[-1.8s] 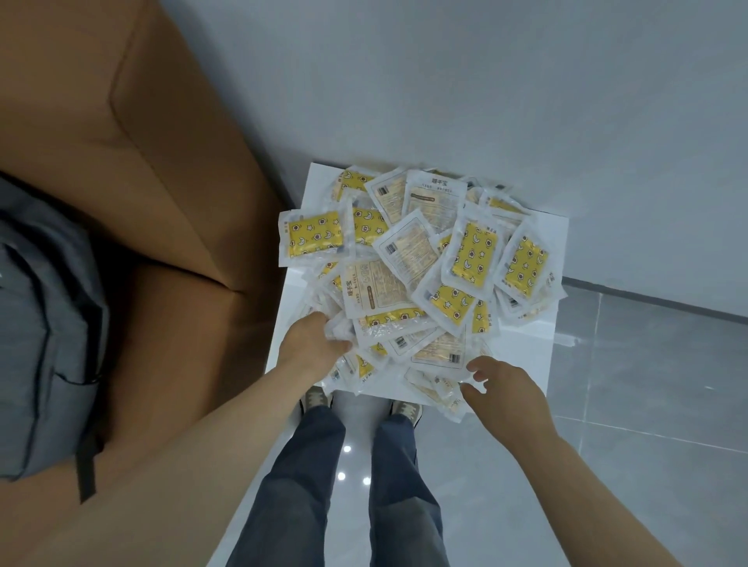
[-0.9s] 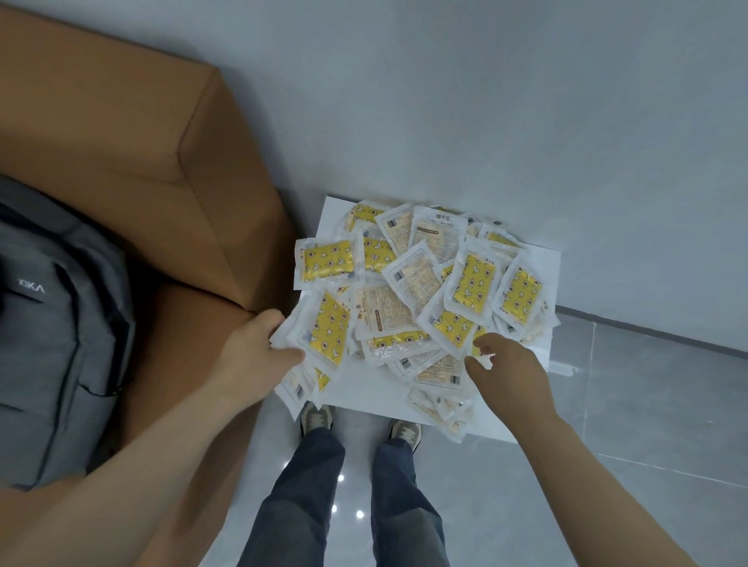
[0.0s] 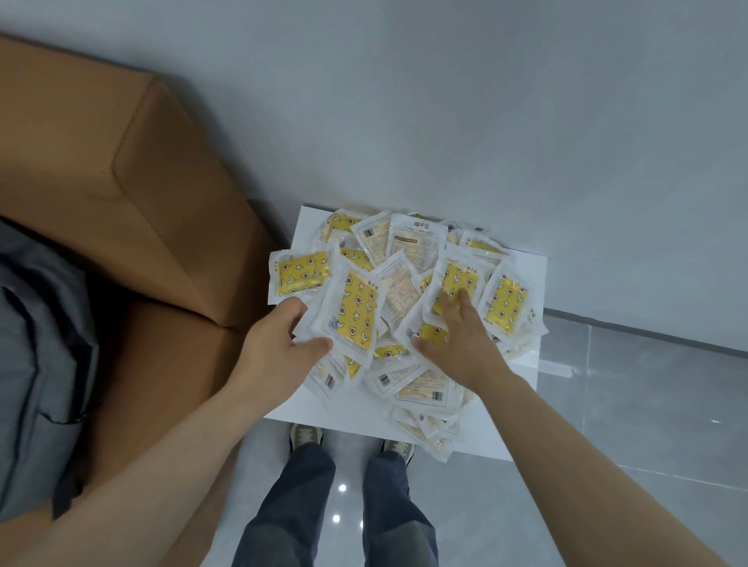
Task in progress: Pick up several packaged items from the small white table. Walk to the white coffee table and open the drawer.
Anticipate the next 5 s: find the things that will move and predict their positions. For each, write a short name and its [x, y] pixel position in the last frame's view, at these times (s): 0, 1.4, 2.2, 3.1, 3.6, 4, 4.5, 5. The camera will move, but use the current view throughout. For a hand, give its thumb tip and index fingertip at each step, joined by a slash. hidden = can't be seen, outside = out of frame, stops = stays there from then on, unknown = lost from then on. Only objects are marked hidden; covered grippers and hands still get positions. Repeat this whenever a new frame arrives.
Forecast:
thin bunch of yellow and white packets: [457, 289] [443, 318] outside hidden hidden hidden hidden hidden
right hand: [413, 337]/[443, 286] [462, 349]/[445, 299] outside unknown

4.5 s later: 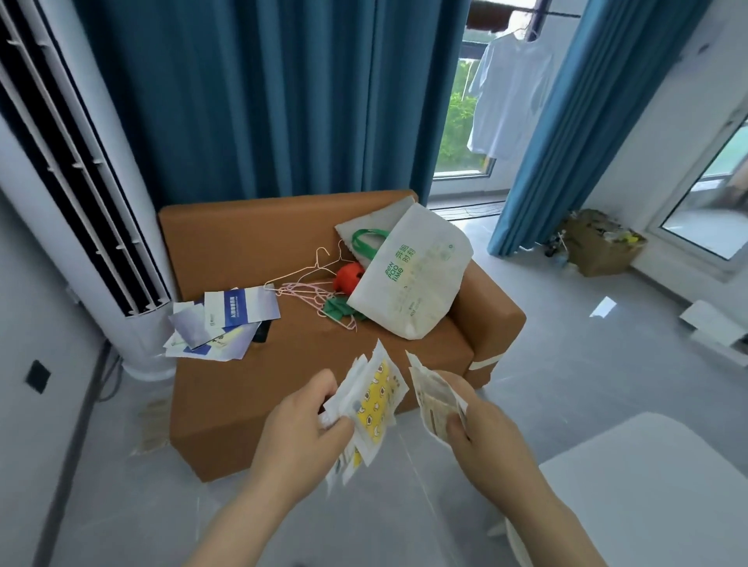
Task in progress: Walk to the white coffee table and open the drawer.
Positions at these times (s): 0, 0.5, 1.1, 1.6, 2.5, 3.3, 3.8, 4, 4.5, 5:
thick bunch of yellow and white packets: [368, 407] [414, 286] [538, 259] [589, 232] [735, 254] outside outside outside outside outside
thin bunch of yellow and white packets: [437, 401] [471, 305] [586, 280] [628, 263] outside outside outside outside outside outside
left hand: [340, 416]/[320, 411] [403, 283]/[396, 277] [528, 256]/[522, 247] [582, 230]/[582, 219] [724, 249]/[726, 241] outside outside outside outside outside
right hand: [446, 406]/[428, 366] [479, 310]/[473, 284] [589, 278]/[589, 267] [632, 263]/[632, 253] outside outside outside outside outside outside

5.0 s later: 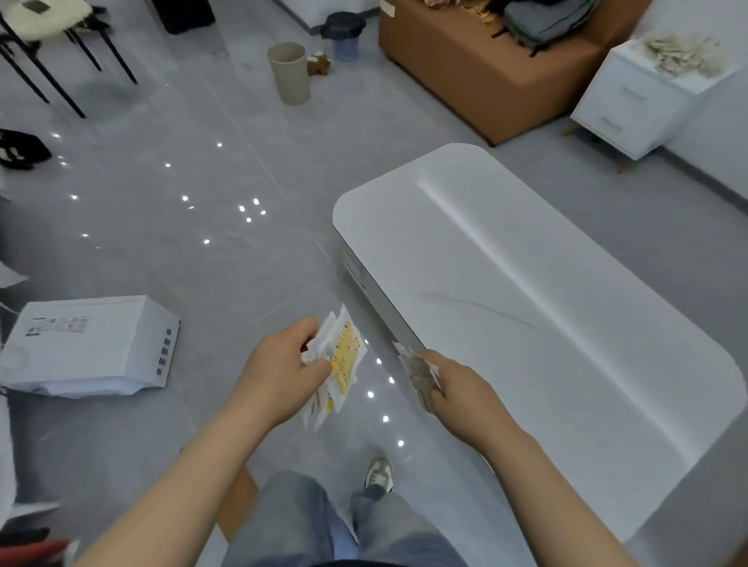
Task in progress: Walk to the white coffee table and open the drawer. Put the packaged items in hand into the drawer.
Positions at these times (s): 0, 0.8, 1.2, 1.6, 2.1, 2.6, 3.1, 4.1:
thick bunch of yellow and white packets: [337, 364] [317, 275] [343, 313] [362, 338] [348, 358] [348, 349] [347, 348] [329, 356]
thin bunch of yellow and white packets: [418, 375] [366, 336] [383, 357] [391, 367] [381, 379] [397, 360] [392, 362] [360, 382]
white coffee table drawer: [395, 329] [395, 329] [395, 329] [395, 329] [395, 329] [395, 329] [403, 350] [366, 384]
left hand: [319, 360]/[303, 352] [312, 268]/[307, 256] [338, 308]/[332, 297] [359, 332]/[356, 325] [347, 350]/[344, 343] [349, 342]/[345, 336] [348, 341]/[345, 334] [333, 350]/[329, 344]
right hand: [420, 368]/[406, 351] [370, 338]/[365, 335] [385, 362]/[387, 350] [394, 367]/[393, 358] [384, 383]/[384, 371] [400, 366]/[405, 353] [394, 370]/[398, 359] [366, 387]/[368, 370]

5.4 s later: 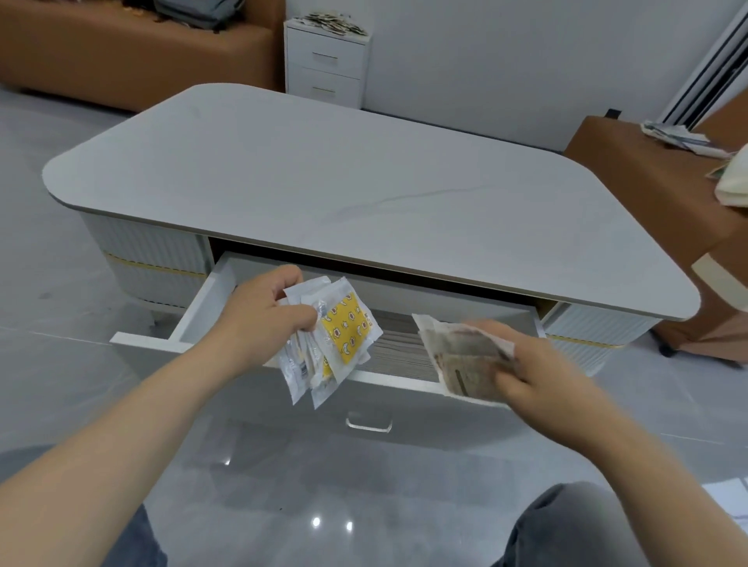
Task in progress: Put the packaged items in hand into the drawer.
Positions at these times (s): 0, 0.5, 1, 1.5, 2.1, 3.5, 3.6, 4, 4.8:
thick bunch of yellow and white packets: [332, 336] [378, 333] [390, 336] [389, 337] [400, 340] [438, 351] [439, 353] [445, 357] [445, 357]
thin bunch of yellow and white packets: [465, 360] [482, 352] [474, 352] [477, 358] [487, 365] stops
left hand: [314, 318]/[294, 310] [365, 314]/[351, 309] [380, 315]/[367, 311] [380, 315]/[367, 311] [390, 321]/[381, 315] [441, 346]/[414, 335] [443, 343]/[415, 328] [423, 343]/[412, 335] [437, 322]/[426, 318]
right hand: [501, 368]/[450, 329] [500, 350]/[491, 337] [492, 358]/[476, 341] [476, 385]/[476, 346] [508, 368]/[513, 354] [516, 366]/[516, 360] [516, 367]/[517, 361] [518, 364]/[518, 358] [537, 332]/[542, 330]

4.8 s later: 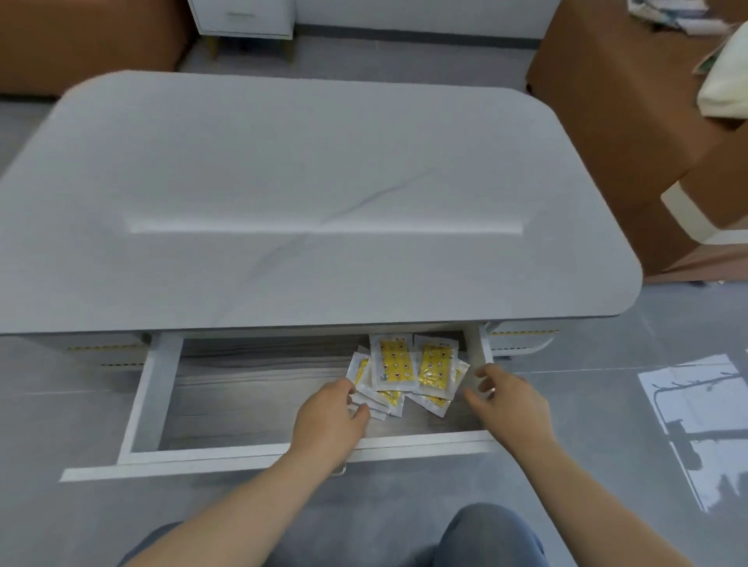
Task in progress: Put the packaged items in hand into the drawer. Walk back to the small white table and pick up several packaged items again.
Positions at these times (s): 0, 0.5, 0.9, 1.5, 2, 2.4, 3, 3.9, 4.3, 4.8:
left hand: [364, 397]/[356, 386] outside/[711, 358] unknown
right hand: [463, 385]/[472, 373] outside unknown

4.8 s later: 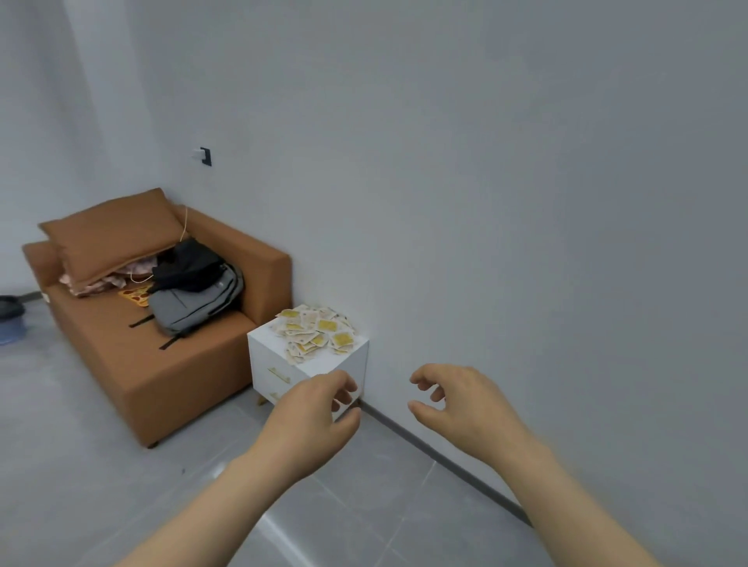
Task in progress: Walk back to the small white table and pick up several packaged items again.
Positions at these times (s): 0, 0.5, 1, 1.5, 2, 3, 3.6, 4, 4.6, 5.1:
left hand: [360, 404]/[361, 388] [332, 319]/[332, 311] [271, 272]/[273, 269] [265, 262]/[267, 261] [265, 261]/[268, 261] [275, 290]/[275, 290] [286, 309]/[288, 303] [286, 318]/[293, 310] [278, 322]/[288, 313] [277, 322]/[289, 314]
right hand: [410, 399]/[407, 376] [370, 315]/[366, 306] [304, 278]/[305, 274] [300, 263]/[302, 261] [303, 263]/[306, 264] [300, 291]/[303, 293] [303, 306]/[312, 305] [294, 316]/[309, 308] [292, 325]/[297, 318] [297, 322]/[298, 313]

